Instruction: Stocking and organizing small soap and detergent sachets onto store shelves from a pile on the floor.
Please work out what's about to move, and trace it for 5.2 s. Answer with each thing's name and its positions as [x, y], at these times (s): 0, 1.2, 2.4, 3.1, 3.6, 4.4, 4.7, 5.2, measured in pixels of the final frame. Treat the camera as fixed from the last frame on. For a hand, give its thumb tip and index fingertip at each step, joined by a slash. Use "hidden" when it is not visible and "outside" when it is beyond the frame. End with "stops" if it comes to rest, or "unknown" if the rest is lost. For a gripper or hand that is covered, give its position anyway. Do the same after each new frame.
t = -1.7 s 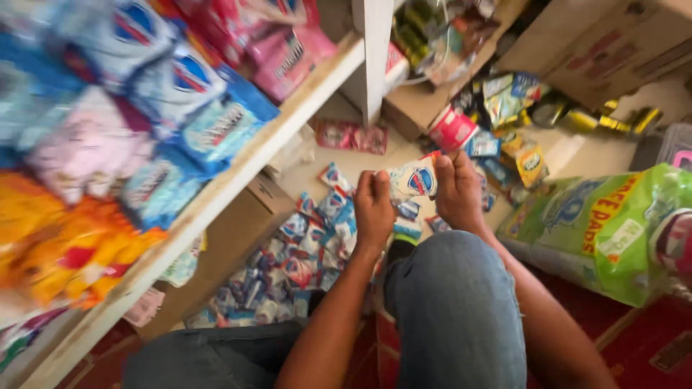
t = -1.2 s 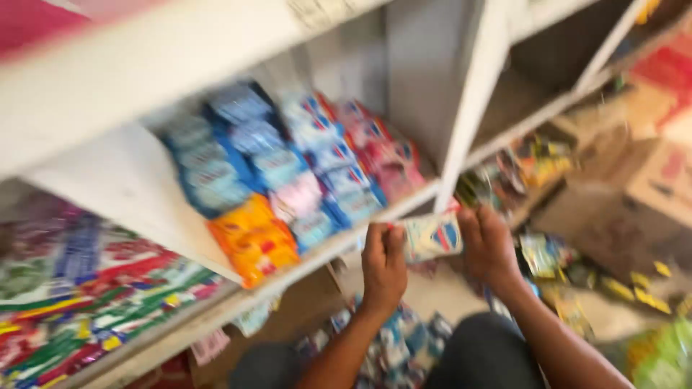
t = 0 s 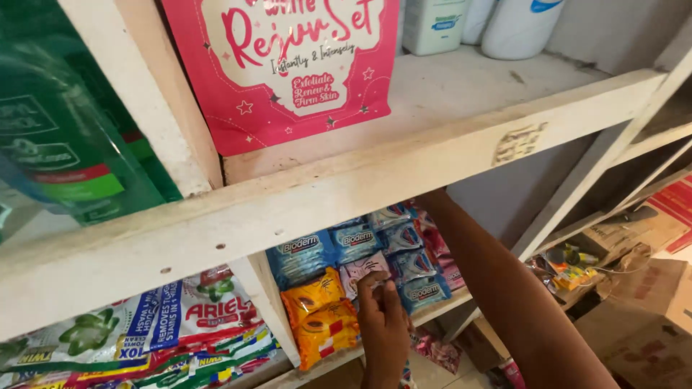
blue and white Safeguard soap packet: hidden hidden hidden [464, 387] outside [480, 388] [487, 386] [528, 354]
left hand: [391, 285]/[390, 278] [405, 288]/[402, 282] outside outside [448, 388]/outside [462, 373]/[460, 380] [466, 372]/[464, 380] [500, 341]/[508, 354]
right hand: [401, 172]/[404, 158] [409, 218]/[408, 202] outside outside outside [497, 375]/[500, 387] [506, 371]/[507, 381] [543, 343]/[531, 346]

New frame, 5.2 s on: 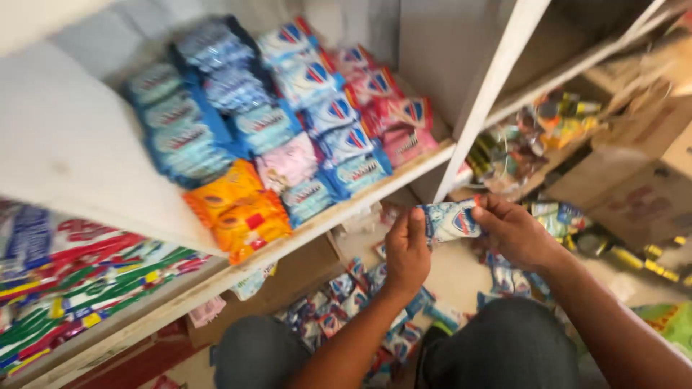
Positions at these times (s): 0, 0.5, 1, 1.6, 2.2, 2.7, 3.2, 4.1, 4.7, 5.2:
blue and white Safeguard soap packet: [452, 220] [254, 131] [235, 134] [177, 159] [157, 163] [132, 119] stops
blue and white Safeguard soap packet: hidden hidden hidden hidden hidden hidden hidden [382, 235] [394, 234] [415, 239]
left hand: [418, 212]/[431, 223] [326, 183]/[339, 188] [314, 183]/[329, 191] [316, 179]/[331, 188] [316, 178]/[332, 187] [340, 201]/[347, 206] [394, 248]/[394, 251] [360, 251]/[363, 260] [376, 232]/[382, 243] [393, 233]/[397, 240]
right hand: [477, 209]/[467, 213] [355, 93]/[360, 106] [336, 91]/[354, 95] [330, 130]/[315, 105] [331, 130]/[310, 94] [445, 175]/[444, 156] [463, 255]/[462, 255] [387, 237]/[390, 237] [405, 229]/[407, 240] [435, 227]/[435, 241]

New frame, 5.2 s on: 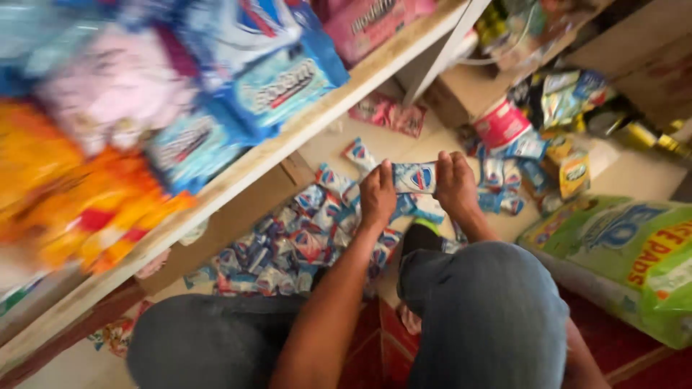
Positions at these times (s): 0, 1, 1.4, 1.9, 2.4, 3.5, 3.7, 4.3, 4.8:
blue and white Safeguard soap packet: [414, 178] [342, 188] [289, 100] [285, 57] [254, 50] [246, 56] [244, 59] [251, 57] [253, 61]
left hand: [386, 162]/[391, 166] [220, 207]/[280, 208] [204, 126]/[236, 143] [242, 127]/[222, 91] [215, 149]/[181, 95] [213, 139]/[194, 100] [206, 139]/[192, 101] [195, 133]/[199, 101] [210, 158]/[216, 134]
right hand: [443, 154]/[441, 171] [383, 163]/[390, 182] [306, 63]/[312, 80] [327, 58]/[335, 18] [279, 77]/[290, 26] [276, 86]/[258, 26] [257, 101]/[247, 17] [268, 86]/[258, 25] [261, 100]/[254, 13]

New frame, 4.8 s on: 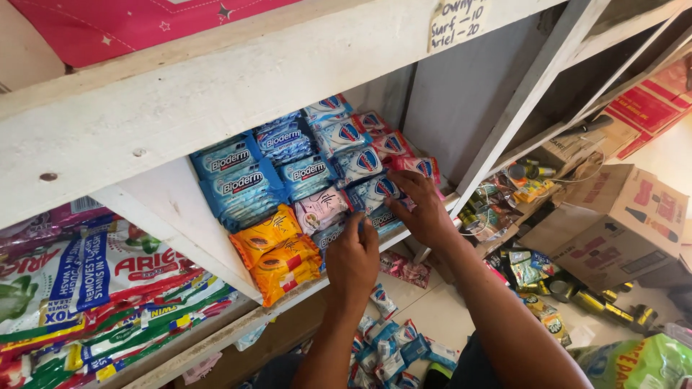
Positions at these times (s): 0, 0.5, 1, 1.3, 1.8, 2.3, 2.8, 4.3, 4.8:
light blue Bioderm soap packet: [413, 348] [413, 348] [413, 348] [413, 348] [405, 308] [405, 326] [407, 318] [425, 256] [375, 246]
left hand: [369, 222]/[365, 216] [397, 256]/[392, 251] [405, 272]/[400, 261] [407, 271]/[404, 271] [408, 323]/[402, 322] [399, 317]/[401, 319] [396, 296]/[396, 307] [412, 263]/[412, 250] [345, 249]/[345, 258]
right hand: [388, 203]/[390, 174] [425, 192]/[426, 171] [501, 226]/[495, 221] [451, 290]/[448, 291] [420, 299]/[418, 287] [423, 317]/[424, 303] [425, 303]/[427, 311] [423, 238]/[427, 239] [388, 225]/[394, 245]

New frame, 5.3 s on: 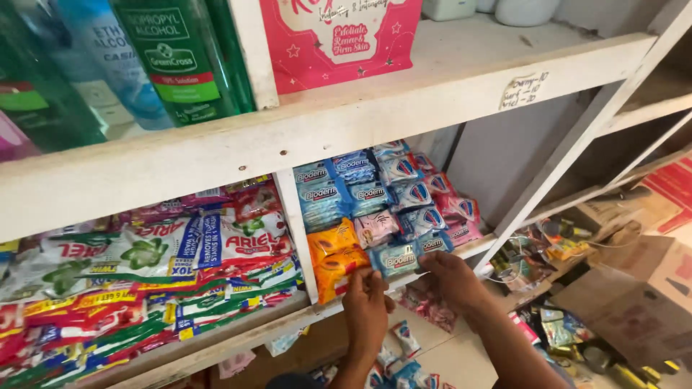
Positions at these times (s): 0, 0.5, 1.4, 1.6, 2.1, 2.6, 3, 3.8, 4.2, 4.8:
light blue Bioderm soap packet: [396, 257] [393, 257] [383, 253] stops
left hand: [379, 273]/[381, 279] [385, 280]/[377, 272] [389, 283]/[381, 270] [388, 285]/[377, 271] [384, 286]/[373, 270] [399, 292]/[384, 273] [404, 297]/[391, 274] [409, 301]/[402, 293] [418, 315]/[411, 313] [413, 358]/[411, 356]
right hand: [424, 257]/[420, 266] [415, 256]/[414, 264] [397, 266]/[401, 251] [392, 266]/[396, 254] [391, 267]/[397, 258] [425, 254]/[424, 243] [423, 247]/[422, 231] [450, 248]/[445, 239] [500, 292]/[495, 287] [488, 361]/[488, 362]

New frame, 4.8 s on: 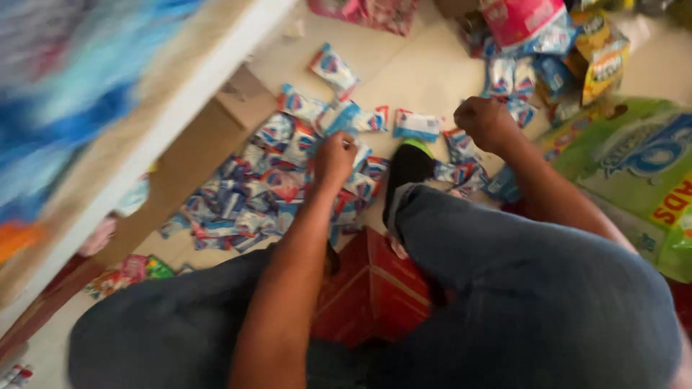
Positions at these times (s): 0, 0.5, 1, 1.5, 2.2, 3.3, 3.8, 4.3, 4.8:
light blue Bioderm soap packet: [470, 127] [470, 127] [435, 137] [400, 147] [385, 151] outside outside outside outside
left hand: [352, 143]/[350, 141] [392, 145]/[388, 144] [393, 151]/[389, 152] [404, 123]/[415, 124] [374, 126]/[376, 133] [93, 189]/[239, 215] [98, 110]/[220, 142] [35, 125]/[163, 101] [64, 118]/[186, 114]
right hand: [457, 122]/[459, 120] [477, 131]/[486, 108] [427, 139]/[429, 120] [425, 133]/[419, 131] [421, 125]/[421, 141] [237, 149]/[287, 152] outside/[234, 28] [15, 115]/outside [54, 148]/outside

